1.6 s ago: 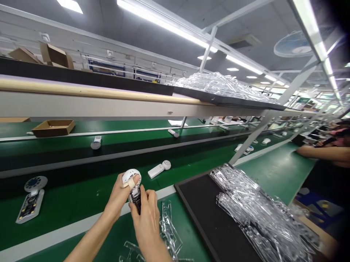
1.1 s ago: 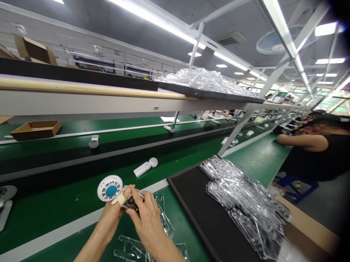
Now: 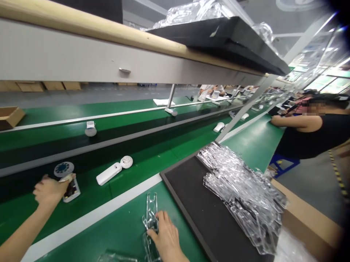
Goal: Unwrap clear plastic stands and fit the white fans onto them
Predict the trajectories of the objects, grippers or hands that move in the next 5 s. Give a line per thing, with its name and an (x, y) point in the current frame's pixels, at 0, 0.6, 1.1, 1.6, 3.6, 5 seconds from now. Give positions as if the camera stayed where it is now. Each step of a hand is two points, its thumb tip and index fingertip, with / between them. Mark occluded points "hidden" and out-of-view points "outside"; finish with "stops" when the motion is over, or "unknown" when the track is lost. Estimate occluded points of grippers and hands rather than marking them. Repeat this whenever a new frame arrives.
white handheld fan: (67, 181) (26, 196) (26, 196) (26, 196) hidden hidden
white handheld fan: (114, 170) (110, 171) hidden hidden outside hidden
clear plastic stand: (71, 190) (29, 204) (29, 204) (29, 204) hidden hidden
clear plastic stand: (153, 226) (163, 217) (136, 199) (117, 224) (52, 212) hidden
stack of clear plastic stands: (147, 237) (147, 237) (147, 237) (147, 237) (147, 237) outside
left hand: (80, 169)/(60, 171) (118, 166)/(116, 156) (100, 187)/(108, 173) (96, 203)/(102, 181) (74, 213)/(70, 201) (140, 200)/(155, 196)
right hand: (157, 229)/(156, 218) (166, 211)/(163, 209) (141, 204)/(139, 183) (120, 226)/(126, 193) outside (158, 251)/(167, 222)

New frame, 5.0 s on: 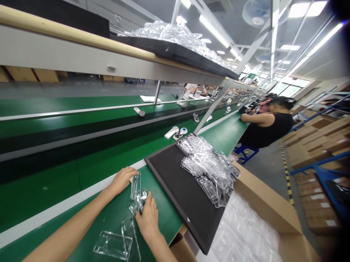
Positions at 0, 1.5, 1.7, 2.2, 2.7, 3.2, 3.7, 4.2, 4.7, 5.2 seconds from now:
white handheld fan: (172, 132) (172, 132) (172, 132) (172, 132) (172, 132) (172, 132) (172, 132) (172, 132) (137, 141) (129, 151)
stack of clear plastic stands: (131, 215) (105, 255) (108, 249) (116, 243) (130, 226) (151, 203) (168, 166) (164, 166) stops
clear plastic stand: hidden hidden hidden hidden hidden hidden hidden (174, 161) (179, 157) (129, 161)
left hand: (126, 177)/(139, 174) (97, 241)/(95, 254) (102, 238)/(98, 248) (108, 234)/(108, 243) (119, 233)/(122, 227) (149, 220)/(145, 204) (169, 176)/(164, 165) (157, 160)/(155, 156) (136, 146)/(132, 141) (110, 143)/(109, 143)
right hand: (142, 213)/(150, 193) (132, 187)/(141, 175) (134, 186)/(139, 177) (137, 220)/(139, 205) (129, 232)/(132, 222) (149, 203)/(146, 198) unknown

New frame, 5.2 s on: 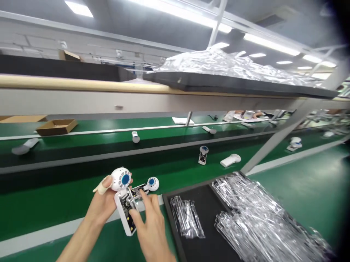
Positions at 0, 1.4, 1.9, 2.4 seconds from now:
white handheld fan: (125, 199) (84, 229) (37, 192) (37, 192)
white handheld fan: (145, 188) (145, 188) (145, 188) (100, 212)
clear plastic stand: (133, 203) (102, 238) hidden hidden
clear plastic stand: hidden hidden (190, 212) (173, 212)
right hand: (136, 209)/(139, 191) (135, 212)/(127, 229) (183, 214)/(180, 211) (172, 220)/(170, 211)

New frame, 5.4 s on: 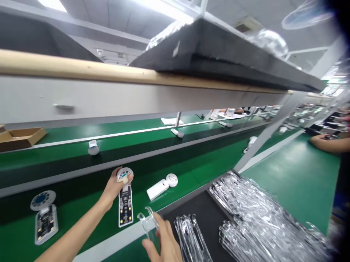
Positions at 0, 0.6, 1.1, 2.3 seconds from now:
white handheld fan: (125, 196) (106, 243) outside (65, 211)
clear plastic stand: (149, 224) (114, 257) outside (66, 225)
left hand: (131, 173)/(124, 169) (113, 217)/(108, 203) outside/(112, 230) (87, 195)/(74, 193)
right hand: (143, 236)/(149, 213) outside/(124, 230) outside (184, 235)/(187, 225)

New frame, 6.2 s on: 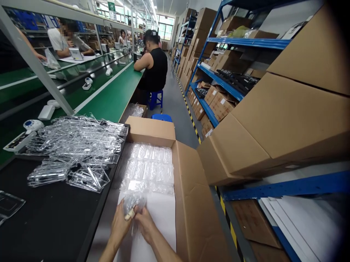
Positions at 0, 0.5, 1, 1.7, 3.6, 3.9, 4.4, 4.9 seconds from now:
bundle of bagged clear stands: (134, 205) outside hidden outside outside outside hidden hidden
left hand: (134, 205)/(127, 199) outside/(56, 239) unknown
right hand: (131, 212)/(132, 206) outside outside outside unknown

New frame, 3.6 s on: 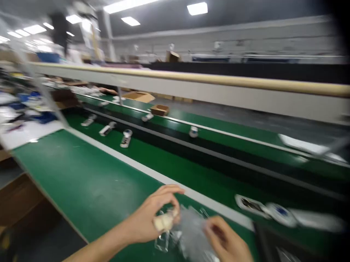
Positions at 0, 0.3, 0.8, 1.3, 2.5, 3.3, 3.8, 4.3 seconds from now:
bundle of bagged clear stands: (192, 234) (192, 234) (205, 249) (239, 256) stops
clear plastic stand: (164, 231) (167, 238) (165, 235) (165, 235) (165, 235) (165, 235) hidden hidden
thin clear plastic wrappers: (172, 221) (173, 247) (181, 228) (182, 228) (178, 238) (185, 234) (181, 218) (177, 214)
left hand: (179, 222)/(179, 220) (181, 238)/(181, 220) (188, 219)/(192, 213) (190, 213)/(188, 217) (183, 231)/(176, 227) (199, 214)/(195, 219) (186, 203)/(187, 206) (187, 202)/(187, 205)

